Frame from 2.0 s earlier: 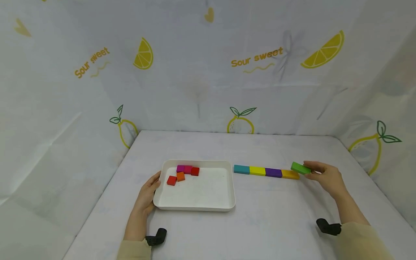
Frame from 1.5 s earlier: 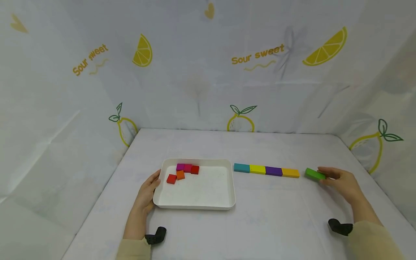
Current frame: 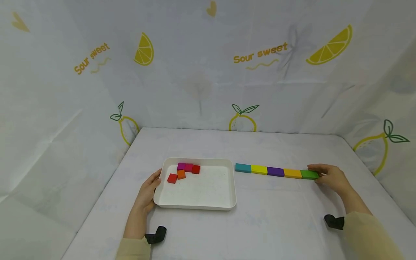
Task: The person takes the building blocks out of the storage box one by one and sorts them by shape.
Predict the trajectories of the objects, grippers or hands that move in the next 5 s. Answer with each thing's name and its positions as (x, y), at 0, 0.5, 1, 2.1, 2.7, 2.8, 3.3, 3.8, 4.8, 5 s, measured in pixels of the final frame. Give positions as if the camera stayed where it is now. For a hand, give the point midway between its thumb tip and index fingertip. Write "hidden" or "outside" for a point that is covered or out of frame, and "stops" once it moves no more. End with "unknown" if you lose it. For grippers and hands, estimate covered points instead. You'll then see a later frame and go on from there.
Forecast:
dark red square block: (196, 169) (196, 169) (196, 169) (196, 169) (196, 169) (196, 169) (196, 169) (196, 168) (234, 158) (237, 162)
right hand: (319, 175) (319, 172) (283, 157) (205, 164) (203, 167) (202, 167) (201, 168) (201, 166) (242, 156) (245, 161)

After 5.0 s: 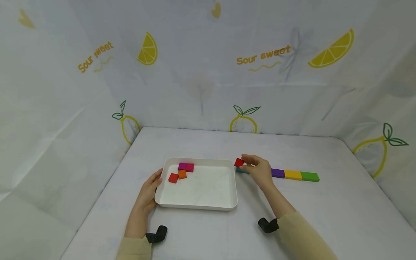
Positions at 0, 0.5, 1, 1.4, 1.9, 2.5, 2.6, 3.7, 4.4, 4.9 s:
dark red square block: (239, 162) (240, 175) (240, 179) (240, 180) (240, 180) hidden hidden (240, 180) stops
right hand: (246, 161) (247, 173) (247, 178) (246, 179) (246, 178) (224, 167) (216, 167) (198, 166) stops

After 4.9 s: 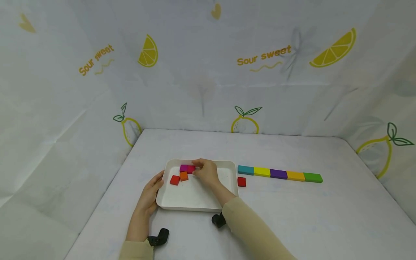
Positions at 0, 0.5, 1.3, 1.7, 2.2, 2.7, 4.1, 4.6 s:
pink square block: (190, 170) (190, 170) (191, 171) (195, 168) (209, 163) (235, 163) (251, 182) (251, 182)
right hand: (197, 167) (197, 168) (197, 170) (201, 167) (216, 162) (242, 162) (259, 180) (258, 182)

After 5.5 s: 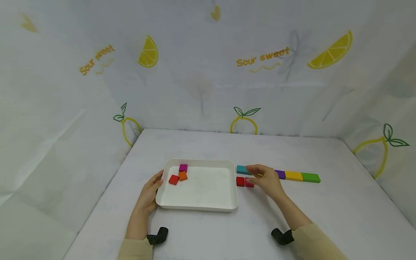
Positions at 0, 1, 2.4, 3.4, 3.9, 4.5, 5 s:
orange square block: (183, 176) (183, 176) (183, 179) (187, 177) (211, 167) (253, 168) (262, 177)
right hand: (251, 174) (192, 174) (187, 176) (192, 175) (217, 167) (261, 167) (269, 174)

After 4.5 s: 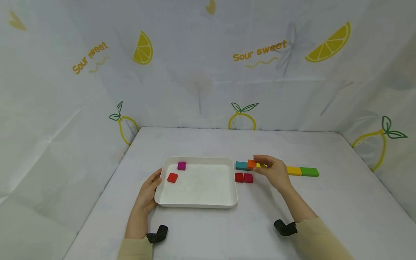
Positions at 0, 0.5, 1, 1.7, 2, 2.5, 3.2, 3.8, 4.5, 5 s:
orange square block: (252, 165) (261, 173) (259, 178) stops
right hand: (259, 163) (268, 170) (266, 175) (264, 177) (264, 176) (242, 167) (190, 174) (178, 176) (176, 178) (180, 177)

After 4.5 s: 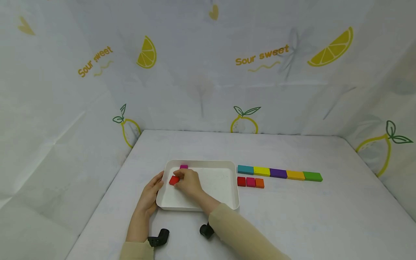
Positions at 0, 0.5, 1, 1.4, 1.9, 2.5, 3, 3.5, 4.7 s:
bright red square block: (174, 181) (176, 181) (199, 173) (223, 167) (258, 169) (269, 178) (270, 183) stops
right hand: (178, 180) (182, 180) (204, 173) (229, 166) (265, 169) (276, 177) (276, 181) (275, 183) (255, 167)

